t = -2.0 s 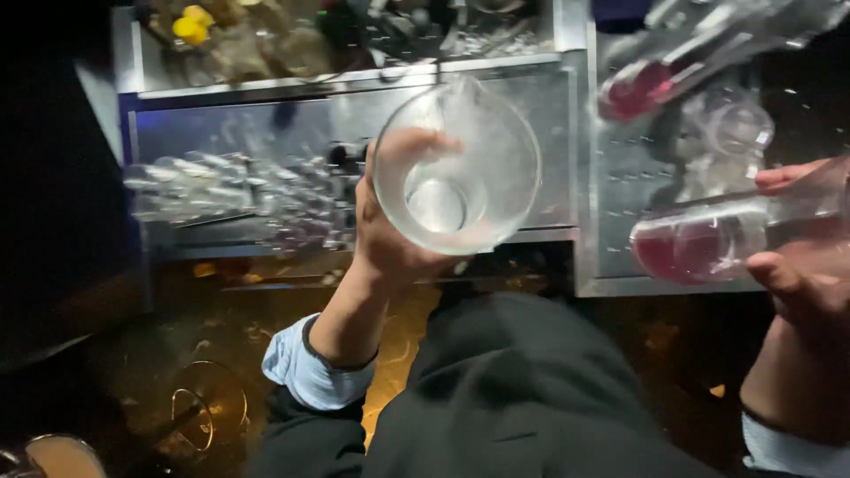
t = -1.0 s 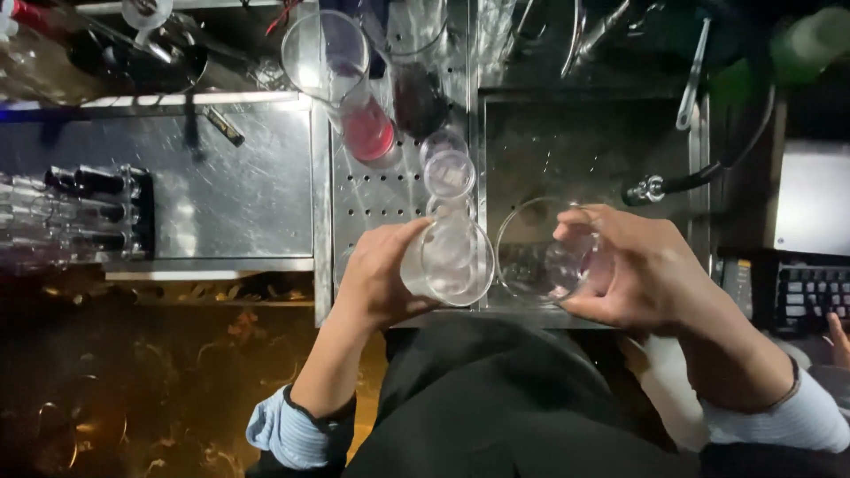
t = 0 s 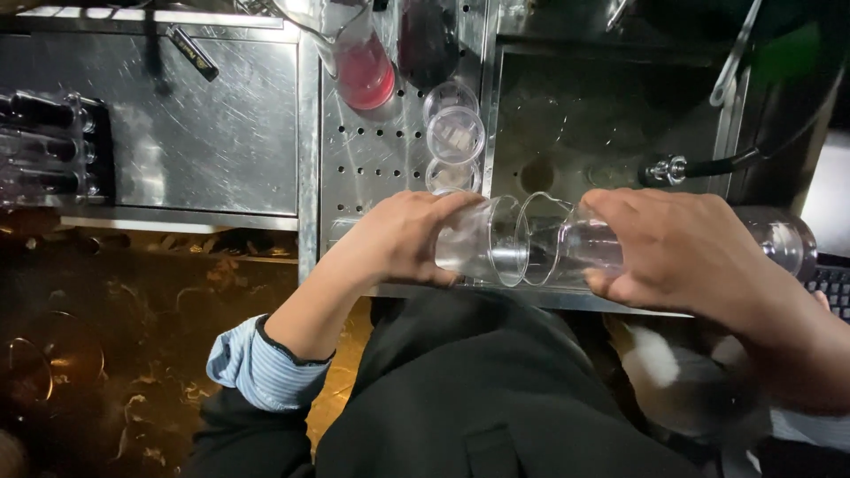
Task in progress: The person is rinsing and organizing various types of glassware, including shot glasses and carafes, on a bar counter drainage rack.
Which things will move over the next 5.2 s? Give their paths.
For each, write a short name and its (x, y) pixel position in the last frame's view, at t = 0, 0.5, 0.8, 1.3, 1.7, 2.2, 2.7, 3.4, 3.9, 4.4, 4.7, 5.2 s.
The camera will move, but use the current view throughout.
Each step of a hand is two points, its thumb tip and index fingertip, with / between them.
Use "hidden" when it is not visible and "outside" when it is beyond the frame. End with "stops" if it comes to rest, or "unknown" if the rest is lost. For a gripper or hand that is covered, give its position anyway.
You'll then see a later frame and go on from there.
clear glass carafe: (432, 240) (435, 236) (430, 213) (449, 249) (429, 284) (431, 281) (435, 290) (403, 227) (298, 291) (448, 295) (606, 246) (631, 264)
clear glass carafe: (664, 242) (672, 239) (672, 242) (671, 235) (672, 243) (674, 235) (654, 216) (632, 177) (362, 147) (329, 147) stops
left hand: (449, 282)/(479, 198) (462, 272)/(476, 187) (456, 216)/(460, 193) (458, 293)/(488, 210) (421, 306)/(493, 285) (420, 278)/(494, 283) (429, 273)/(498, 294) (398, 254)/(440, 179) (308, 333)/(284, 243) (469, 345)/(459, 229) (565, 296)/(572, 191) (444, 220)/(446, 193)
right hand: (591, 277)/(594, 209) (590, 274)/(593, 207) (588, 278)/(591, 208) (598, 281)/(590, 204) (601, 294)/(602, 234) (625, 276)/(608, 219) (618, 232)/(590, 195) (580, 249)/(612, 134) (325, 189)/(344, 106) (450, 345)/(458, 230) (590, 310)/(616, 225) (642, 299)/(650, 242)

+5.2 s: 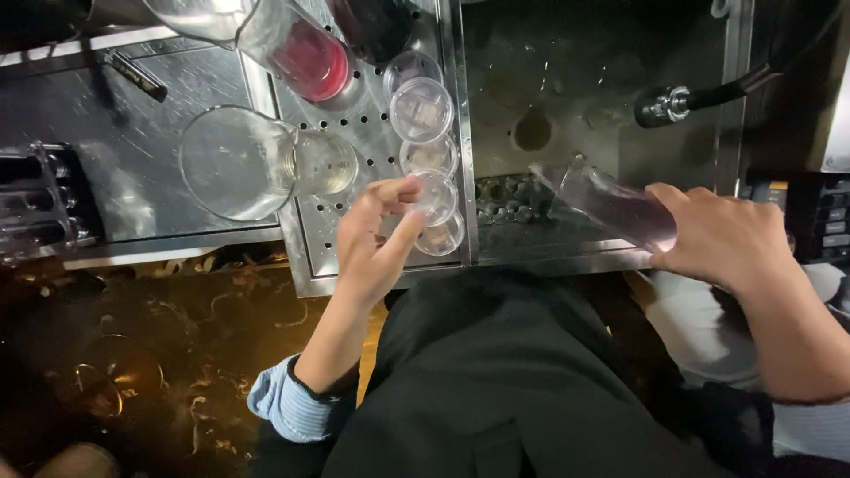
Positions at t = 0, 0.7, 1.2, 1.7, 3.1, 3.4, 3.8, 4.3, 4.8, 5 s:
clear glass carafe: (637, 216) (634, 209) (354, 338) (124, 266) (101, 190) stops
clear glass carafe: (275, 162) (275, 162) (275, 162) (246, 143) (125, 110) stops
clear glass carafe: (272, 29) (272, 29) (272, 29) (272, 29) (234, 51) (285, 204) (387, 225) (315, 244) (307, 235) (311, 237)
clear glass carafe: (372, 27) (372, 27) (372, 27) (372, 27) (597, 106) (694, 273) (679, 273) (646, 194) (646, 188) (646, 187)
left hand: (416, 212)/(415, 182) (400, 215)/(401, 188) (407, 371)/(352, 265) (153, 254)/(62, 251) (309, 69)/(201, 24) (341, 227)/(208, 162) (420, 242)/(323, 211) (385, 263)/(272, 217) (371, 253)/(256, 222) (358, 255)/(233, 254)
right hand: (649, 256)/(654, 192) (654, 250)/(642, 172) (401, 347)/(373, 252) (260, 193)/(235, 112) (563, 184)/(650, 46) (591, 349)/(835, 285) (611, 288)/(646, 214) (582, 206)/(569, 158) stops

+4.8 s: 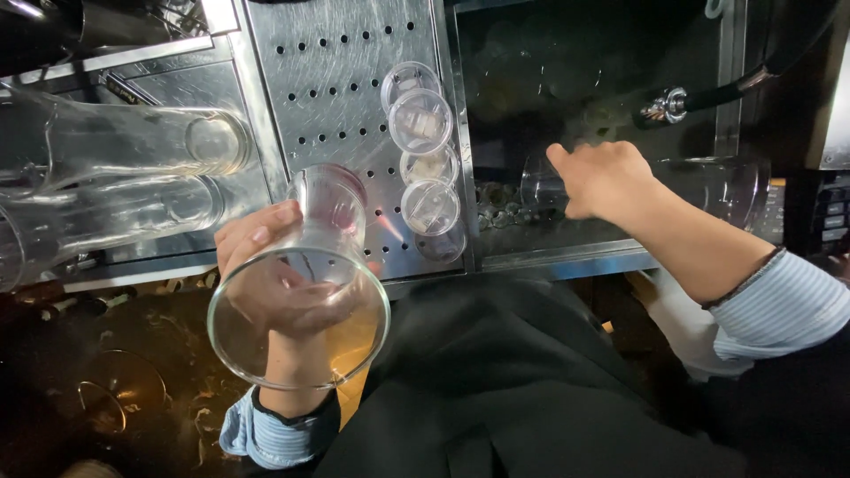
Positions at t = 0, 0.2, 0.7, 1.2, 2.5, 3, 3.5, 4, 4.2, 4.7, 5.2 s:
clear glass carafe: (312, 263) (315, 264) (281, 272) (307, 306) (637, 191) (634, 200) (360, 217) (298, 210) (299, 200) (290, 205) (290, 205)
clear glass carafe: (644, 190) (643, 189) (502, 135) (300, 57) (281, 58) stops
left hand: (375, 275)/(261, 252) (362, 275)/(239, 287) (333, 231)/(258, 230) (372, 287)/(298, 274) (348, 213)/(307, 177) (342, 210)/(311, 177) (419, 316)/(339, 221) (357, 189)/(301, 170) (366, 195)/(277, 180) (367, 267)/(329, 251) (384, 262)/(380, 257)

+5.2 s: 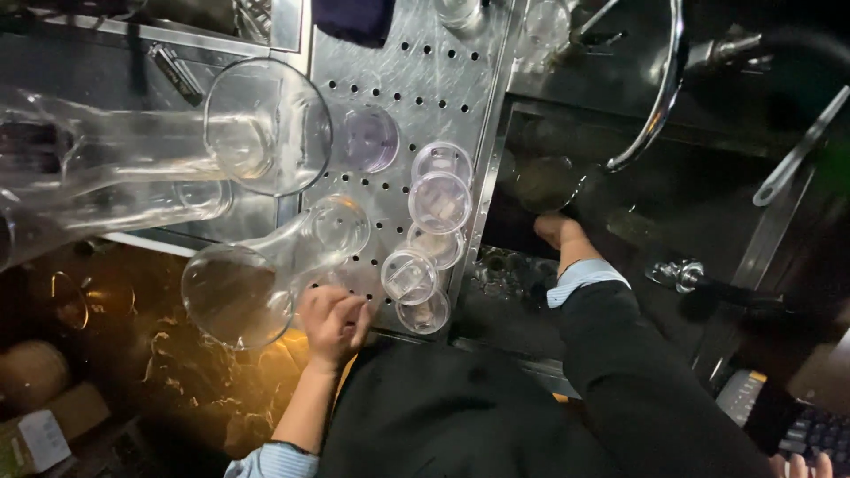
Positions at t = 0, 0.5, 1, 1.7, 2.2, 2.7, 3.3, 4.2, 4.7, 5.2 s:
left hand: (365, 303)/(363, 298) (434, 298)/(433, 289) (434, 289)/(432, 280) (435, 284)/(435, 280) stops
right hand: (538, 232)/(543, 237) (537, 229)/(544, 246) (539, 228)/(541, 239) (542, 224)/(547, 230) (539, 225)/(546, 236) (539, 229)/(545, 236) (548, 213)/(550, 231) (535, 226)/(545, 226) stops

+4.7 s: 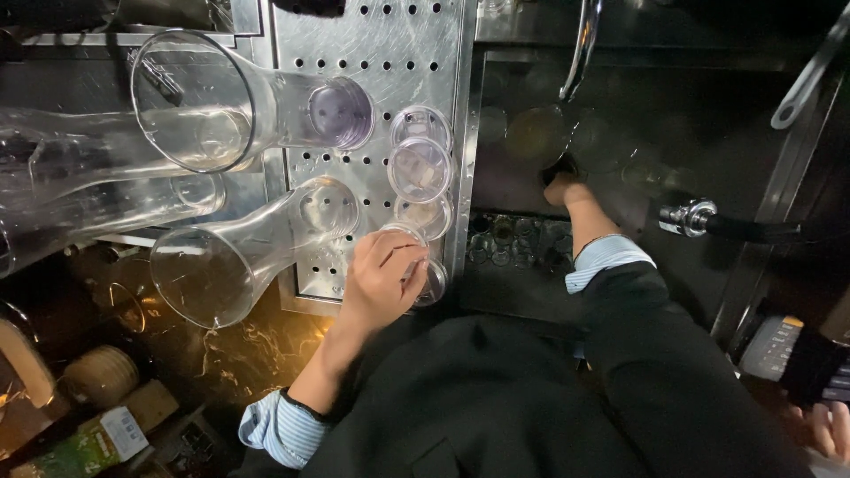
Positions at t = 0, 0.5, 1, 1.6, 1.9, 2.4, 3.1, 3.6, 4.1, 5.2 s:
left hand: (425, 256)/(426, 254) (425, 258)/(426, 255) (426, 258)/(426, 256) (428, 259)/(429, 258) (429, 259)/(429, 257) (424, 261)/(427, 257) (425, 263)/(428, 260) (425, 262)/(426, 257) (428, 264)/(429, 258) (422, 274)/(426, 271)
right hand: (548, 188)/(558, 195) (547, 187)/(558, 193) (550, 185)/(561, 184) (555, 190)/(560, 205) (560, 182)/(565, 189) (552, 187)/(556, 198) (547, 191)/(553, 202) (549, 189)/(557, 197) (553, 189)/(560, 200) (579, 166)/(587, 167)

